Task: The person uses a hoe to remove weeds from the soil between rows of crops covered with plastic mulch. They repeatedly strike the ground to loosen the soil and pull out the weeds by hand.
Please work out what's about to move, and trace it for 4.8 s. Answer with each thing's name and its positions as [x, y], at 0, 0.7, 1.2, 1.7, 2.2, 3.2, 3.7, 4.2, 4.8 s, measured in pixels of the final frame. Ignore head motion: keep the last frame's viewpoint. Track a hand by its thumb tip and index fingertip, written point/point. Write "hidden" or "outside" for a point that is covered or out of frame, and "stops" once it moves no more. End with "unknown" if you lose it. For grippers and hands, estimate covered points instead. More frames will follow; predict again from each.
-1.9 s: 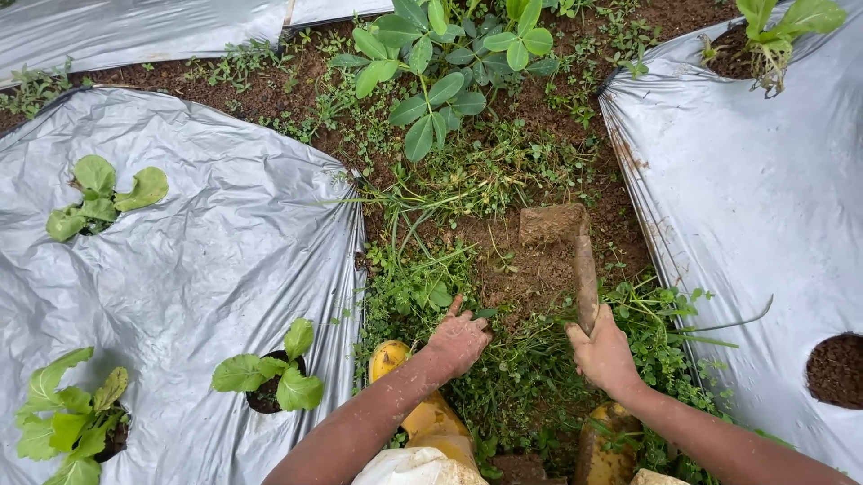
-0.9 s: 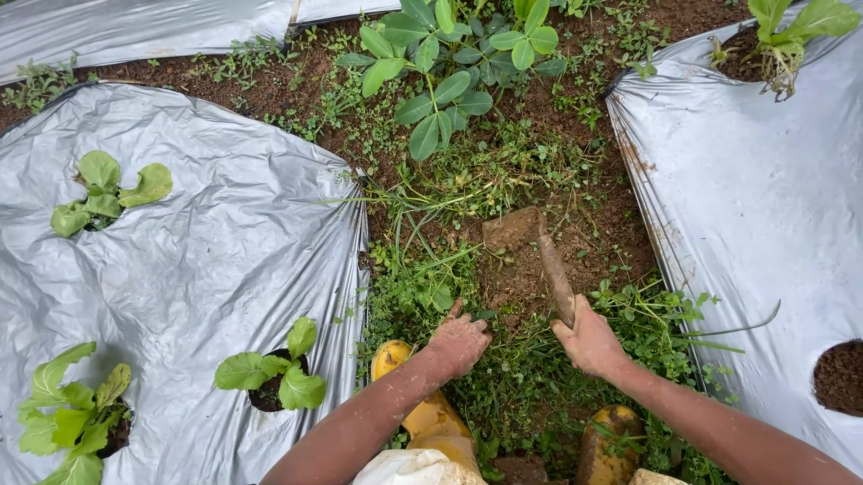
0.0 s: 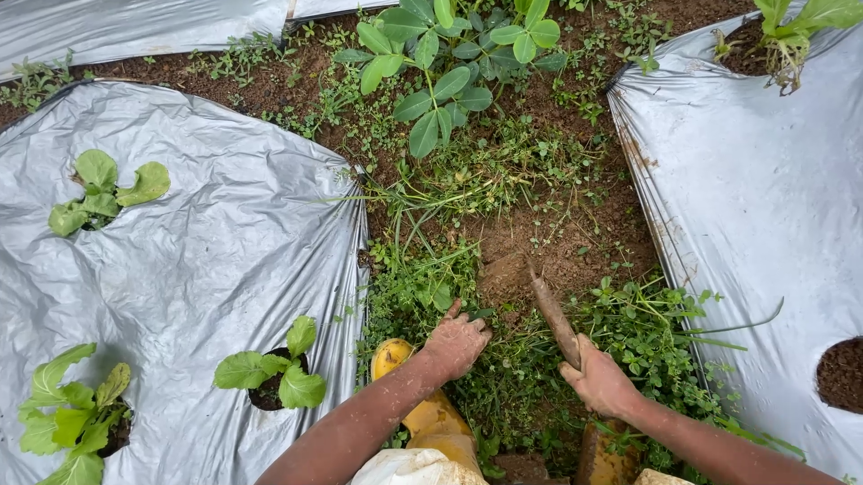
small hoe with wooden handle: [547, 303] [577, 273] [588, 281] [560, 341] [558, 265] [520, 248] [517, 231] [523, 229] [516, 230]
left hand: [469, 349]/[485, 339] [472, 351]/[493, 319] [467, 350]/[493, 321] [475, 353]/[495, 330] [482, 362]/[492, 325] [441, 292]/[443, 289] stops
right hand: [559, 369]/[567, 340] [570, 338]/[586, 337] [580, 347]/[594, 346] [569, 411]/[585, 376] [553, 330]/[566, 329] [530, 314]/[539, 307] [524, 295]/[535, 291] [522, 294]/[533, 289] [518, 294]/[525, 291]

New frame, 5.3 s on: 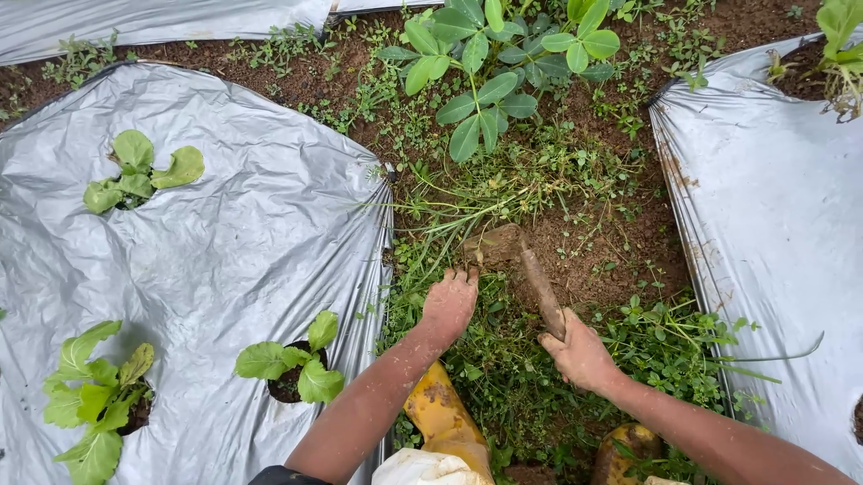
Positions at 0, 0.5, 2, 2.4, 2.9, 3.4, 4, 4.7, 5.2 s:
small hoe with wooden handle: [534, 273] [572, 244] [553, 265] [531, 288] [530, 306] [556, 270] [560, 285] [562, 310] [562, 274]
left hand: [461, 297]/[473, 272] [467, 296]/[473, 292] [462, 303]/[469, 303] [459, 305]/[467, 307] [457, 318]/[484, 281] [465, 322]/[481, 297] [464, 319]/[479, 305] [460, 329]/[472, 321] [456, 335]/[469, 322]
right hand: [544, 341]/[552, 335] [559, 311]/[571, 310] [552, 333]/[557, 330] [546, 354]/[549, 348] [537, 376]/[543, 362] [551, 337]/[562, 335] [568, 353]/[575, 346] [568, 380]/[577, 372] [561, 341]/[571, 328]

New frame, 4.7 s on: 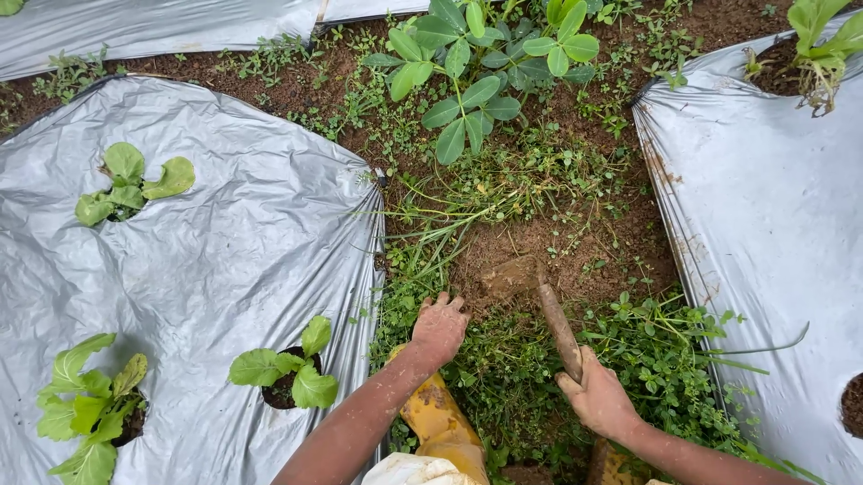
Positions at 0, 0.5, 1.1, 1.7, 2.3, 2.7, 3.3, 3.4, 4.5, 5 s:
small hoe with wooden handle: [553, 309] [551, 273] [531, 272] [529, 270] [513, 312] [542, 346] [591, 299] [593, 281] [572, 348] [574, 356]
left hand: [453, 330]/[465, 323] [449, 337]/[462, 323] [453, 333]/[462, 323] [449, 345]/[465, 328] [511, 356]/[466, 322] [478, 364]/[481, 333] [494, 380]/[493, 346] [494, 380]/[494, 344] [500, 378]/[504, 338] [513, 372]/[511, 334]
right hand: [560, 377]/[569, 369] [552, 339]/[562, 326] [540, 347]/[546, 337] [532, 341]/[549, 317] [530, 376]/[542, 339] [568, 418]/[581, 374] [588, 367]/[597, 359] [588, 354]/[600, 349] [586, 416]/[604, 375] [595, 430]/[610, 387]

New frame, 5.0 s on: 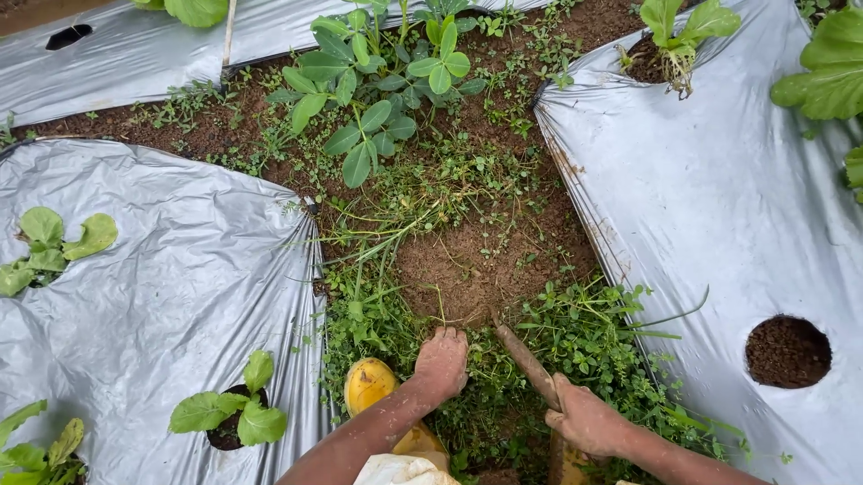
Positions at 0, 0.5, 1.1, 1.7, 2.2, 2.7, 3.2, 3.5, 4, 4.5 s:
small hoe with wooden handle: [518, 350] [556, 383] [552, 297] [517, 158] [534, 174] [542, 168] [562, 176] [508, 234] [466, 274] [453, 178]
clump of green weeds: [485, 358] [504, 379] [496, 282] [475, 160] [482, 176] stops
left hand: [465, 375]/[459, 338] [498, 400]/[490, 352] [470, 297]/[482, 250] [444, 176]/[447, 130] [468, 182]/[486, 144] [456, 218]/[466, 159] [416, 241]/[424, 182] [421, 249]/[379, 204] [408, 263]/[355, 211] [373, 303]/[365, 253]
right hand: [543, 419]/[555, 375] [591, 454]/[585, 441] [563, 380]/[557, 358] [520, 243]/[529, 237] [519, 229]/[523, 230] [517, 224]/[535, 228] [546, 233]/[567, 227] [510, 289]/[526, 284] [509, 309]/[507, 291] [477, 231]/[488, 208]

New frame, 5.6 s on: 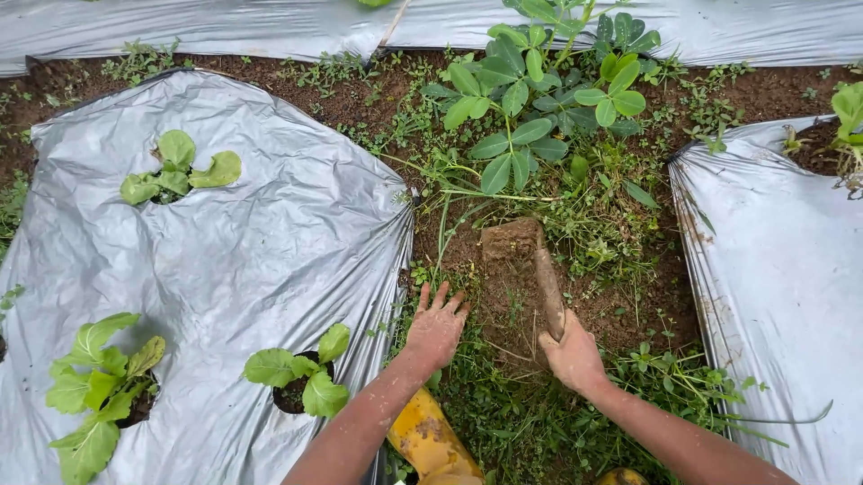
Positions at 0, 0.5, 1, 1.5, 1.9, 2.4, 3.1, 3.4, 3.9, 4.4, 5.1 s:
small hoe with wooden handle: [546, 272] [542, 264] [540, 259] [533, 300] [540, 308] [543, 283] [536, 299] [524, 315] [527, 360] [554, 282] [526, 310]
left hand: [450, 332]/[467, 309] [451, 337]/[467, 312] [446, 339]/[464, 315] [476, 337]/[474, 312] [466, 349]/[466, 323] [465, 347]/[461, 325] [463, 348]/[459, 327] [463, 347]/[460, 326] [466, 350]/[469, 324] [456, 355]/[465, 340] [463, 356]/[459, 345]
right hand: [535, 341]/[549, 329] [537, 327]/[545, 324] [537, 322]/[541, 307] [527, 369]/[532, 349] [535, 377]/[542, 357] [535, 350]/[544, 336] [538, 367]/[563, 332] [535, 384]/[553, 345] [534, 432]/[558, 395] [544, 352]/[552, 339] [537, 379]/[557, 343]

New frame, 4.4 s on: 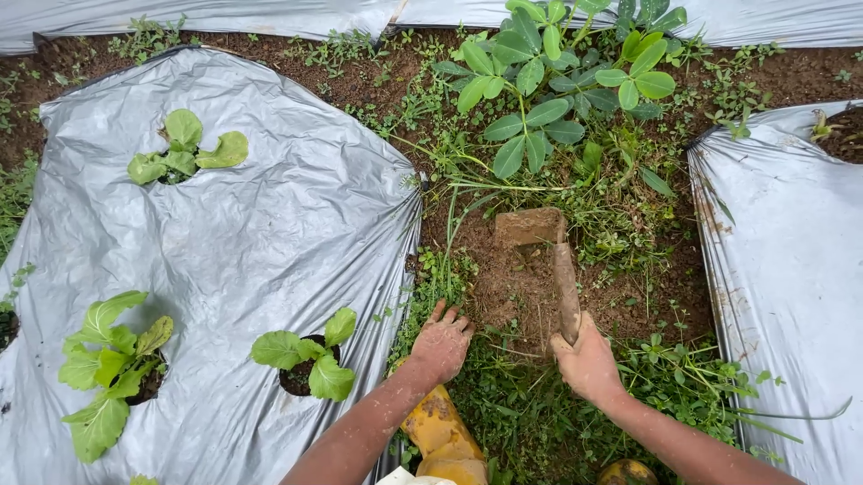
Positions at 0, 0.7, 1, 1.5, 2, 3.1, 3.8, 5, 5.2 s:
small hoe with wooden handle: [565, 269] [536, 298] [544, 260] [532, 287] [523, 275] [507, 284] [508, 257] [494, 268] [512, 245]
left hand: [463, 342]/[473, 327] [470, 343]/[466, 332] [468, 345]/[465, 332] [472, 343]/[466, 329] [472, 343]/[466, 330] [435, 314]/[466, 275] [439, 313]/[445, 282] [441, 307]/[445, 285] [442, 307]/[445, 289]
right hand: [553, 340]/[561, 328] [545, 368]/[567, 331] [536, 327]/[550, 311] [537, 354]/[541, 344] [525, 338]/[536, 323] [507, 350]/[512, 329] [510, 320]/[511, 308] [504, 330]/[506, 318] [507, 310]/[508, 300]

